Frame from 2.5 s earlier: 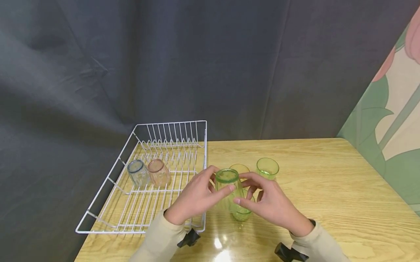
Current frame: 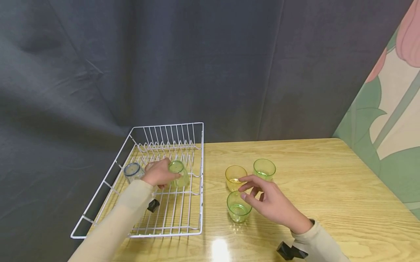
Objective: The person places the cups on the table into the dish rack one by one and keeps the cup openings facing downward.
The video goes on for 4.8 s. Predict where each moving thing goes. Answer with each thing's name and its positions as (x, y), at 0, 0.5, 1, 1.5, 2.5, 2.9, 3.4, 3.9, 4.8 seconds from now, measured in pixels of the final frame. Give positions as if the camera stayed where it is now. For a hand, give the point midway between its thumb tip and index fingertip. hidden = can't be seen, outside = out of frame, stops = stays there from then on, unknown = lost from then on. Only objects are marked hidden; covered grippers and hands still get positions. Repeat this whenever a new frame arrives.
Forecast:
green translucent cup: (240, 206) (240, 206) (240, 206) (240, 206) (240, 206) (239, 206) (239, 204) (241, 193) (234, 190)
left hand: (180, 170) (179, 173) (179, 170) (179, 165) (209, 185) (218, 190) (220, 188) (222, 191) (226, 190)
right hand: (244, 188) (248, 187) (251, 189) (252, 189) (249, 197) (248, 198) (250, 196) (251, 187) (245, 181)

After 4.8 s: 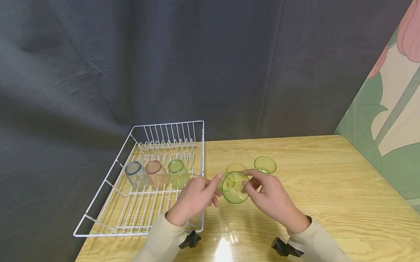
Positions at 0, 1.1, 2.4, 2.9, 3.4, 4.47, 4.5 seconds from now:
green translucent cup: (234, 187) (228, 183) (226, 186) (225, 188) (224, 189) (198, 182) (196, 181)
left hand: (227, 187) (227, 186) (230, 184) (231, 186) (230, 186) (202, 177) (201, 177)
right hand: (245, 179) (239, 184) (236, 189) stops

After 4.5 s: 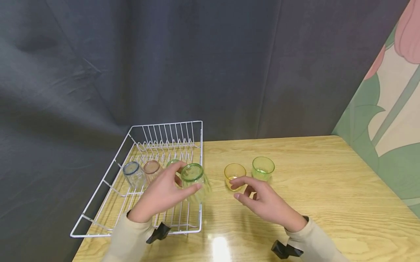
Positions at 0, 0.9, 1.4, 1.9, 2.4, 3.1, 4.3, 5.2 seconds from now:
green translucent cup: (195, 181) (161, 176) (146, 178) (135, 186) (129, 196) (129, 195) hidden (128, 195)
left hand: (199, 177) (164, 171) (150, 178) (136, 186) (129, 198) (128, 190) (164, 177) (193, 178)
right hand: (236, 190) (239, 190) (239, 190) (240, 190) (242, 188) (268, 168) (273, 168) (276, 166)

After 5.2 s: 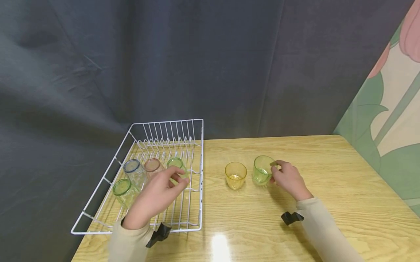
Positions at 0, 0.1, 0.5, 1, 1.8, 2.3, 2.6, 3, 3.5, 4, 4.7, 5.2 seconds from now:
green translucent cup: (264, 170) (264, 169) (263, 165) (253, 168) (237, 181) (234, 182) (231, 181) (229, 182) (228, 185) (227, 187) (224, 190) (218, 187)
left hand: (193, 177) (195, 178) (206, 178) (218, 178) (227, 182) (230, 185) (228, 186) (229, 182) (228, 181) (230, 181) (231, 184) (224, 182)
right hand: (277, 165) (277, 164) (276, 160) (263, 162) (247, 172) (249, 170) (245, 174) (240, 181) (238, 187) (237, 189) (235, 192) (235, 193)

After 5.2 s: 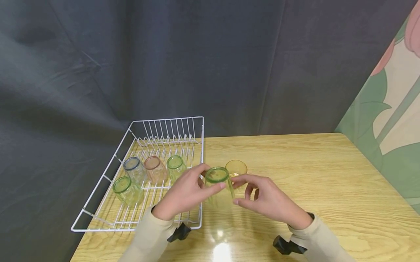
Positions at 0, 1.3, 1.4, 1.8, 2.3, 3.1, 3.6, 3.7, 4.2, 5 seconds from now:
green translucent cup: (219, 186) (169, 178) (166, 179) (156, 184) (152, 187) (151, 188) stops
left hand: (225, 180) (174, 174) (171, 174) (160, 181) (153, 189) (152, 188) (152, 172) (154, 169) (190, 184) (201, 184)
right hand: (236, 192) (238, 189) (238, 189) (238, 189) (237, 189) (236, 190) (242, 183) (244, 180) (248, 168) (247, 171)

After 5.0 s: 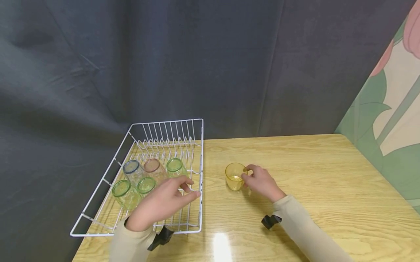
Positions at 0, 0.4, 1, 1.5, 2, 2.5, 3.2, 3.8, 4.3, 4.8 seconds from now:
yellow translucent cup: (236, 176) (236, 178) (236, 178) (233, 177) (232, 178) (229, 179) (227, 181) (221, 182) stops
left hand: (202, 187) (201, 175) (204, 175) (209, 178) (214, 180) (217, 182) (218, 181) (219, 181) (219, 178) (224, 177)
right hand: (248, 173) (249, 174) (248, 174) (245, 175) (244, 175) (242, 175) (241, 169) (233, 177) (230, 185) (231, 187)

